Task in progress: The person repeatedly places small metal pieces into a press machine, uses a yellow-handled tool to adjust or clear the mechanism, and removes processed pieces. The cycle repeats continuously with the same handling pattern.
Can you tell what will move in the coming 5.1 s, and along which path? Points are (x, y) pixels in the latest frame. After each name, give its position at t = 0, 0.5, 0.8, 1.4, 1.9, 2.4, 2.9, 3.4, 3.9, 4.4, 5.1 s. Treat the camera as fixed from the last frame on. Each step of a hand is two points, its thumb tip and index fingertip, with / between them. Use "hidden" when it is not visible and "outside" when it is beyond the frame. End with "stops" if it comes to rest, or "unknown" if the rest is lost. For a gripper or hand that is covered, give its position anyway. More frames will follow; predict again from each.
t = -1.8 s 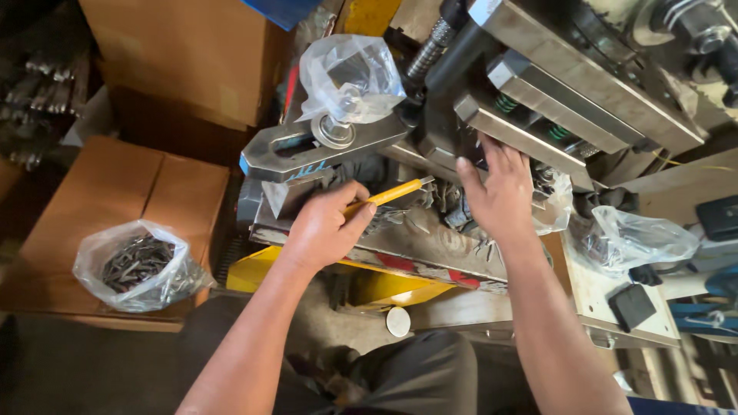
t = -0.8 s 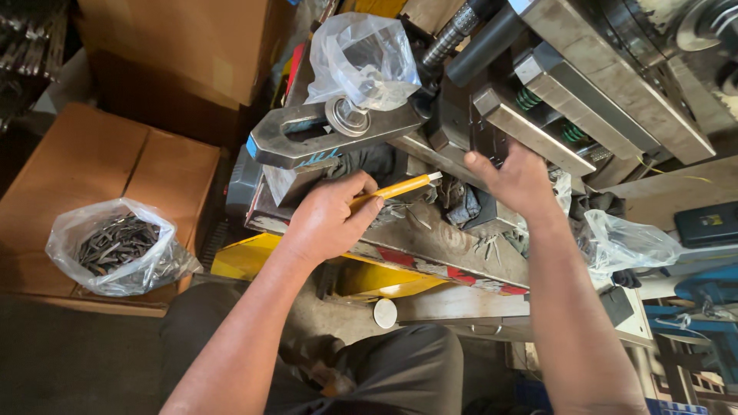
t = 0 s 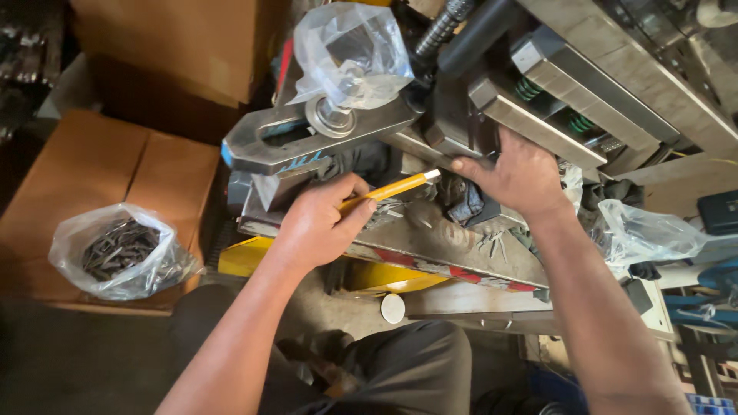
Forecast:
yellow-handled tool: (390, 190) (394, 186) (388, 188) (390, 188) (393, 188) (397, 185) (520, 168) (536, 172) (492, 147) (498, 149) (388, 195)
left hand: (374, 206)/(363, 201) (373, 203)/(365, 201) (369, 204)/(362, 203) (372, 203)/(363, 200) (372, 207)/(364, 203) (368, 208)/(362, 204) (505, 178)/(495, 175) (522, 177)/(515, 178) (474, 147)/(472, 148) (489, 148)/(484, 146) (362, 210)/(356, 206)
right hand: (454, 167)/(499, 105) (460, 169)/(495, 104) (457, 167)/(495, 106) (454, 166)/(501, 107) (454, 170)/(494, 112) (457, 170)/(492, 121) (470, 257)/(471, 245) (479, 267)/(482, 250) (488, 271)/(490, 254) (486, 271)/(489, 255) (527, 250)/(562, 219)

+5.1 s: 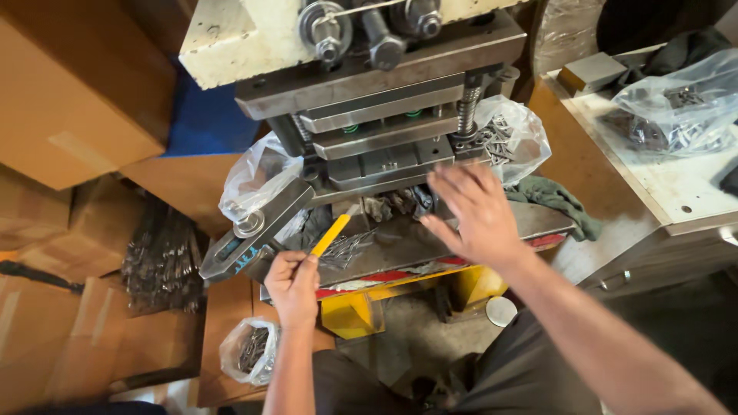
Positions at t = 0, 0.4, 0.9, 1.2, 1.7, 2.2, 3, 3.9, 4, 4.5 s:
right hand: (424, 220)/(433, 181) (396, 194)/(409, 135) (405, 199)/(412, 148) (427, 174)/(436, 138) (491, 143)/(492, 140) (449, 185)/(445, 163) (422, 165)/(422, 159) (389, 158)/(407, 119) (387, 151)/(407, 116) (377, 153)/(404, 119)

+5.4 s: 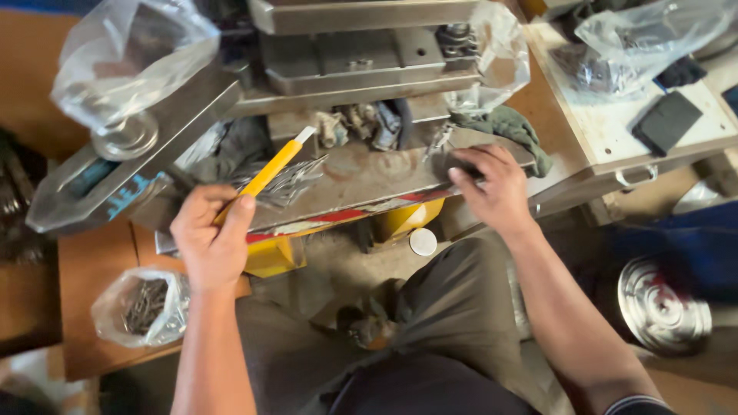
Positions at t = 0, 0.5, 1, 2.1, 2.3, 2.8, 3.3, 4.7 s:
small thin metal piece: hidden hidden hidden (480, 127) (480, 139) (459, 125) hidden hidden
left hand: (248, 200)/(238, 197) (244, 201)/(232, 197) (365, 140)/(360, 132) (243, 200)/(233, 196) (248, 197)/(242, 194) (254, 189)/(248, 190) (256, 190)/(250, 191) (249, 195)/(243, 198)
right hand: (455, 169)/(461, 151) (472, 148)/(477, 138) (443, 152)/(454, 150) (485, 141)/(488, 128) (488, 148)/(487, 143) (466, 154)/(474, 127) (337, 77)/(367, 4) (346, 82)/outside

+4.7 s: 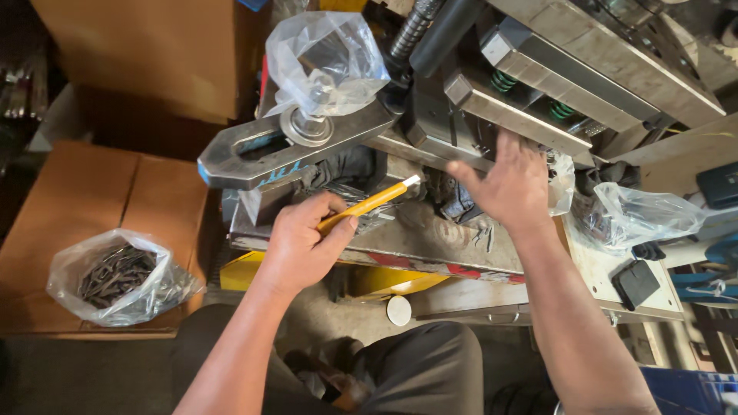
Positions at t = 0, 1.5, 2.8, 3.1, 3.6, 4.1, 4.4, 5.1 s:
yellow-handled tool: (372, 202) (374, 191) (367, 194) (367, 194) (361, 185) (487, 156) (487, 147) (462, 141)
left hand: (352, 221)/(344, 221) (352, 210)/(344, 211) (342, 212)/(336, 207) (337, 214)/(331, 209) (330, 209)/(325, 202) (471, 165)/(464, 165) (473, 150)/(469, 148) (445, 141)/(442, 139)
right hand: (451, 164)/(506, 119) (478, 200)/(516, 158) (495, 241)/(488, 242) (491, 243)/(486, 244) (487, 250)/(480, 247) (488, 253)/(483, 250) (483, 253)/(479, 250) (487, 254)/(485, 249)

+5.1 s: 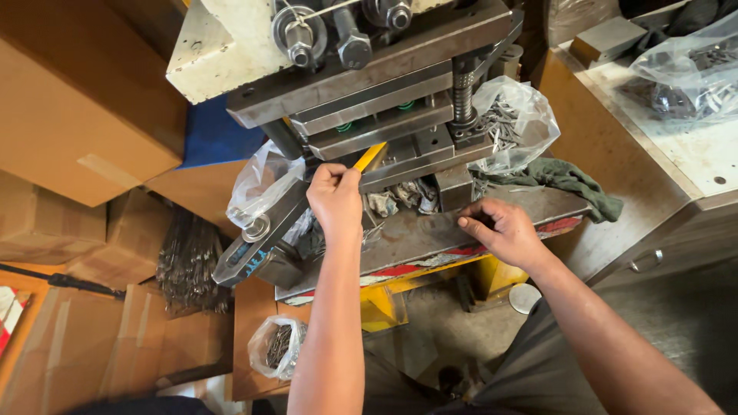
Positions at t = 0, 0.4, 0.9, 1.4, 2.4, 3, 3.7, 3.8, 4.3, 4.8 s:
yellow-handled tool: (368, 158) (371, 153) (377, 176) (330, 236) (334, 234) (332, 232) (338, 233) (337, 233) stops
left hand: (355, 168)/(349, 169) (359, 161)/(355, 162) (360, 207)/(355, 209) (314, 261)/(307, 261) (318, 259)/(312, 257) (317, 257)/(309, 255) (323, 257)/(317, 257) stops
right hand: (462, 222)/(465, 217) (460, 222)/(463, 216) (460, 220)/(462, 213) (396, 189)/(396, 135) (430, 165)/(416, 144) (492, 135)/(493, 122) (412, 167)/(403, 144) (417, 161)/(407, 149) (417, 162)/(415, 142) (383, 161)/(398, 114)

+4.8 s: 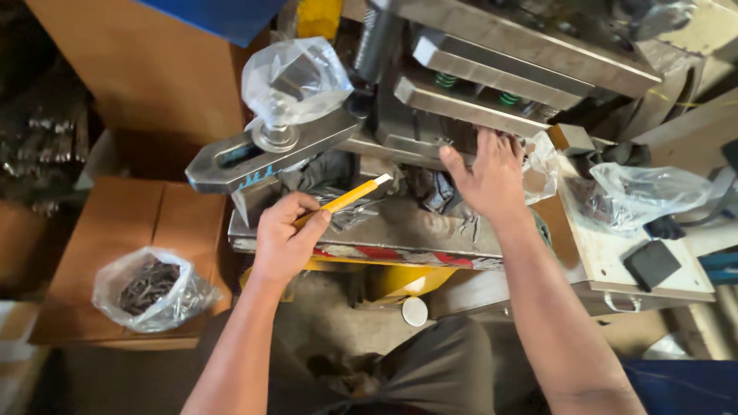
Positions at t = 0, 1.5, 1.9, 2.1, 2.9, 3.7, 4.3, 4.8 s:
right hand: (444, 152)/(478, 116) (473, 262)/(486, 236) (497, 235)/(505, 230) (496, 230)/(505, 230) (513, 232)/(522, 223) (421, 144)/(461, 104) (422, 138)/(456, 95) (425, 147)/(471, 103)

